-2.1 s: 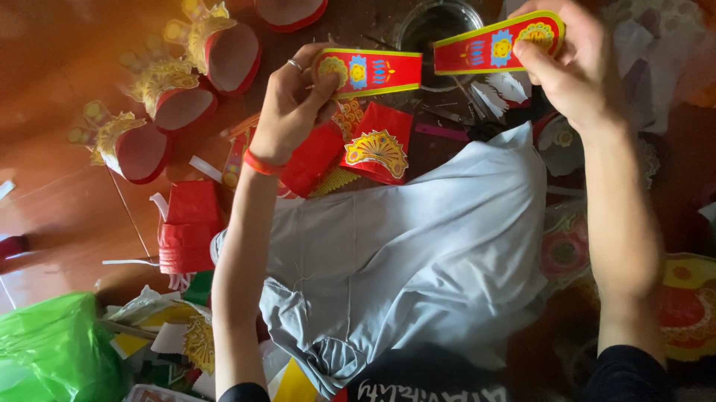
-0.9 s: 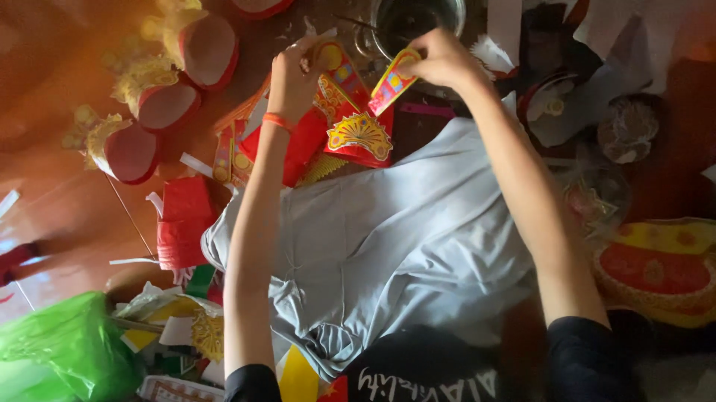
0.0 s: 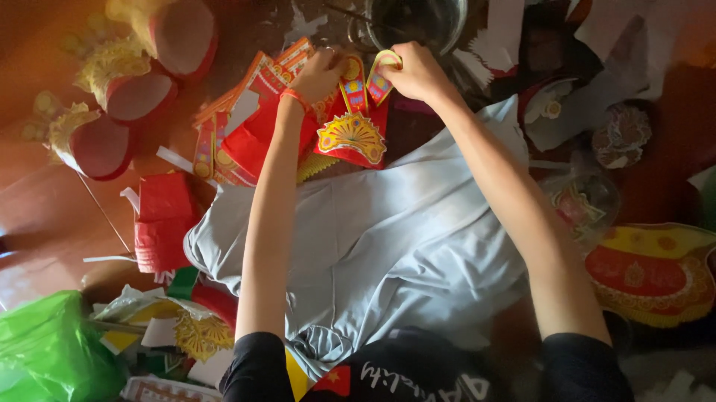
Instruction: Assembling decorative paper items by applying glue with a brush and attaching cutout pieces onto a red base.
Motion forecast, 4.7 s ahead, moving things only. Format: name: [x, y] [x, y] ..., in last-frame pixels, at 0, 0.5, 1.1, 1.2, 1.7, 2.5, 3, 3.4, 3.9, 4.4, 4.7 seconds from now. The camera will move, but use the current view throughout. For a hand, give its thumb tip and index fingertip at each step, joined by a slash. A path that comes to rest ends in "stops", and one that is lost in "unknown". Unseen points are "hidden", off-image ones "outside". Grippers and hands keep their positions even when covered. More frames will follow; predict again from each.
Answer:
red and yellow rounded paper strip: [354, 87] [339, 95] [317, 108] [315, 108] [315, 106] stops
red and yellow rounded paper strip: [381, 78] [370, 87] [355, 90] [353, 86] [352, 91] [350, 87] stops
red paper hat base with gold trim: [356, 132] [356, 132] [356, 132] [356, 132] [356, 132] [356, 132] [356, 132] [341, 149] stops
left hand: [346, 60]/[347, 54] [330, 66]/[333, 66] [295, 90]/[296, 80] [296, 90]/[296, 81] [294, 88]/[291, 78] stops
right hand: [380, 69]/[387, 67] [365, 78]/[370, 75] [351, 75]/[353, 58] [351, 74]/[352, 58] [350, 84]/[346, 64] [343, 78]/[342, 57] [346, 79]/[343, 64] [347, 101]/[339, 74] [348, 84]/[346, 81] [353, 85]/[355, 92] [346, 103]/[347, 82]

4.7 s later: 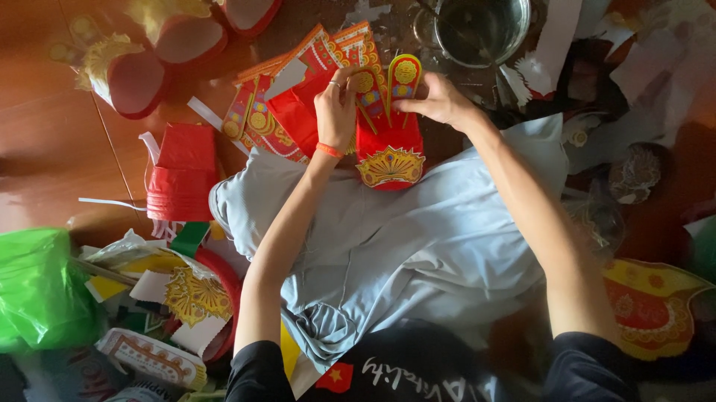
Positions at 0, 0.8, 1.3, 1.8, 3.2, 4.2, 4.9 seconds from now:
red and yellow rounded paper strip: [369, 95] [370, 94] [371, 93] [372, 91] [370, 91] [371, 90] [352, 73]
red and yellow rounded paper strip: [403, 87] [404, 85] [405, 85] [408, 85] [404, 87] [407, 84] [384, 68]
red paper hat base with gold trim: [389, 146] [390, 146] [391, 146] [390, 146] [390, 145] [390, 146] [367, 128]
left hand: [353, 78]/[353, 68] [356, 79]/[357, 64] [356, 80]/[356, 63] [364, 78]/[358, 56] [366, 93]/[360, 86] [331, 77]/[338, 69] [186, 315]/[182, 309]
right hand: [397, 105]/[401, 86] [386, 107]/[388, 82] [389, 112]/[390, 89] [391, 107]/[389, 80] [396, 93]/[398, 95] [397, 98]/[404, 86] [373, 84]/[368, 71]

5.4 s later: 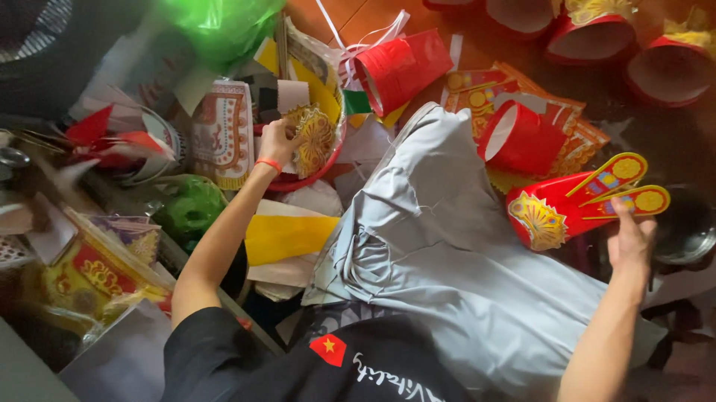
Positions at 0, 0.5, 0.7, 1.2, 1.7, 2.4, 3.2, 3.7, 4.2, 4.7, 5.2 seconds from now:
red and yellow rounded paper strip: [610, 178] [620, 163] [613, 173] [601, 178] [599, 170] [605, 173] [608, 173] [600, 173] stops
red and yellow rounded paper strip: [632, 203] [646, 190] [639, 200] [627, 203] [624, 199] [623, 195] [628, 198] [628, 198] [623, 197] [620, 197] [616, 197]
red paper hat base with gold trim: [557, 210] [564, 205] [562, 212] [567, 221] [556, 225] [553, 220] [557, 224] [559, 223] [555, 222] stops
gold fan-shaped paper cutout: [311, 138] [309, 130] [380, 97] [590, 214] [587, 222] [587, 219] [588, 214] [570, 211] stops
left hand: [306, 139]/[295, 128] [296, 115]/[295, 109] [366, 102]/[362, 87] [599, 193]/[618, 185] [599, 206]/[615, 187] [597, 204]/[620, 165] [593, 190]/[595, 173] [554, 189]/[558, 177] [562, 186]/[559, 178] [591, 174]/[593, 167] [586, 178]/[585, 178]
right hand: [615, 200]/[625, 186] [625, 192]/[636, 180] [621, 200]/[631, 184] [611, 205]/[614, 192] [606, 201]/[615, 184] [604, 197]/[607, 186] [605, 201]/[609, 190] [608, 201]/[615, 185] [604, 201]/[611, 184] [604, 200]/[605, 188] [605, 199]/[597, 196]

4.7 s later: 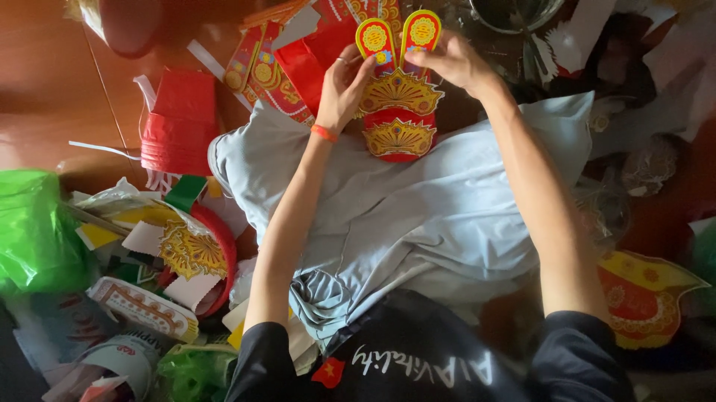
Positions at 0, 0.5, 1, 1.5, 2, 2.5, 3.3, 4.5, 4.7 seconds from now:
left hand: [371, 60]/[371, 48] [375, 64]/[380, 60] [372, 63]/[377, 63] [391, 80]/[378, 46] [387, 78]/[376, 47] [386, 77]/[376, 46] [391, 89]/[366, 45] [375, 104]/[373, 56] [378, 100]/[378, 58]
right hand: [409, 62]/[406, 47] [413, 56]/[410, 57] [413, 57]/[411, 59] [404, 79]/[412, 59] [403, 82]/[410, 58] [408, 85]/[420, 62] [412, 87]/[421, 58] [421, 92]/[420, 60] [422, 87]/[424, 47]

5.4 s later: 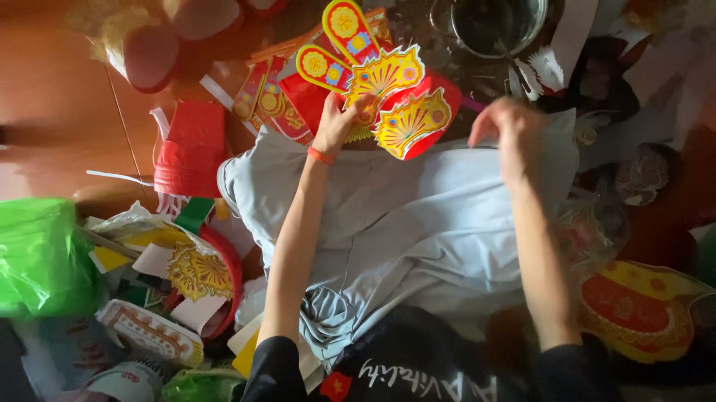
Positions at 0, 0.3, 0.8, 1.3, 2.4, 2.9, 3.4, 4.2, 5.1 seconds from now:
red and yellow rounded paper strip: [324, 70] [327, 67] [346, 88] [344, 97] [348, 99] [343, 94] [319, 82] [329, 31] outside
red and yellow rounded paper strip: [351, 33] [353, 39] [380, 70] [382, 76] [383, 84] [379, 74] [348, 49] outside outside
red paper hat base with gold trim: [407, 109] [407, 123] [418, 149] [421, 147] [422, 145] [418, 144] [402, 123] [409, 91] outside
gold fan-shaped paper cutout: [384, 76] [385, 88] [402, 118] [406, 120] [408, 122] [404, 117] [383, 94] [390, 57] outside
left hand: [365, 101]/[367, 92] [366, 108]/[369, 100] [385, 118]/[386, 106] [388, 121]/[388, 105] [388, 119]/[389, 103] [385, 118]/[386, 101] [366, 98]/[365, 86] [348, 96]/[348, 67] [346, 86]/[360, 51]
right hand: [492, 107]/[474, 120] [429, 130]/[419, 117] [414, 128]/[406, 113] [456, 160]/[450, 141] [389, 139]/[391, 115] [404, 132]/[400, 115] [420, 156]/[412, 141] [460, 114]/[445, 101] outside

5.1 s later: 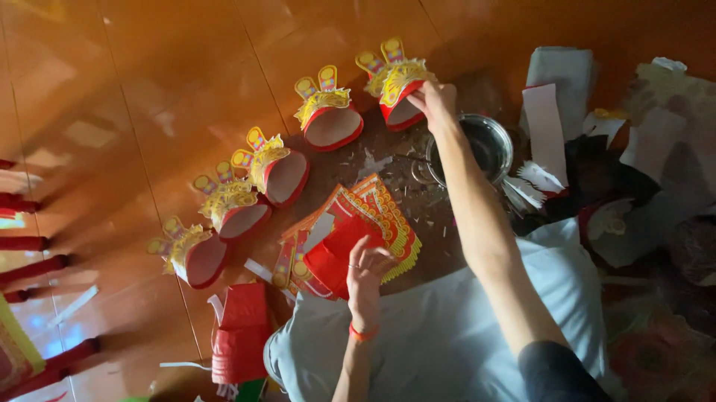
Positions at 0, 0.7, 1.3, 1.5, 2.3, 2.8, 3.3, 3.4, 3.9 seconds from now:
red and yellow rounded paper strip: [370, 65] [370, 81] hidden hidden hidden hidden hidden hidden hidden
red and yellow rounded paper strip: [394, 51] [392, 72] hidden hidden hidden hidden hidden hidden hidden
red paper hat base with gold trim: [405, 100] [414, 141] stops
plain red paper hat base: [339, 255] [339, 255] [354, 262] [345, 248] [374, 280] [369, 274] stops
left hand: [360, 275]/[368, 237] [371, 261]/[374, 248] [334, 258]/[301, 246] [337, 270]/[291, 246] [346, 275]/[351, 251] [343, 276]/[357, 255] [339, 268]/[353, 252] stops
right hand: [425, 77]/[416, 77] [422, 136]/[425, 141] [373, 268]/[381, 233] [394, 255]/[397, 224] [425, 248]/[407, 239] [494, 203]/[505, 189] [544, 218]/[538, 205] [557, 223]/[546, 207] [564, 224]/[554, 215]

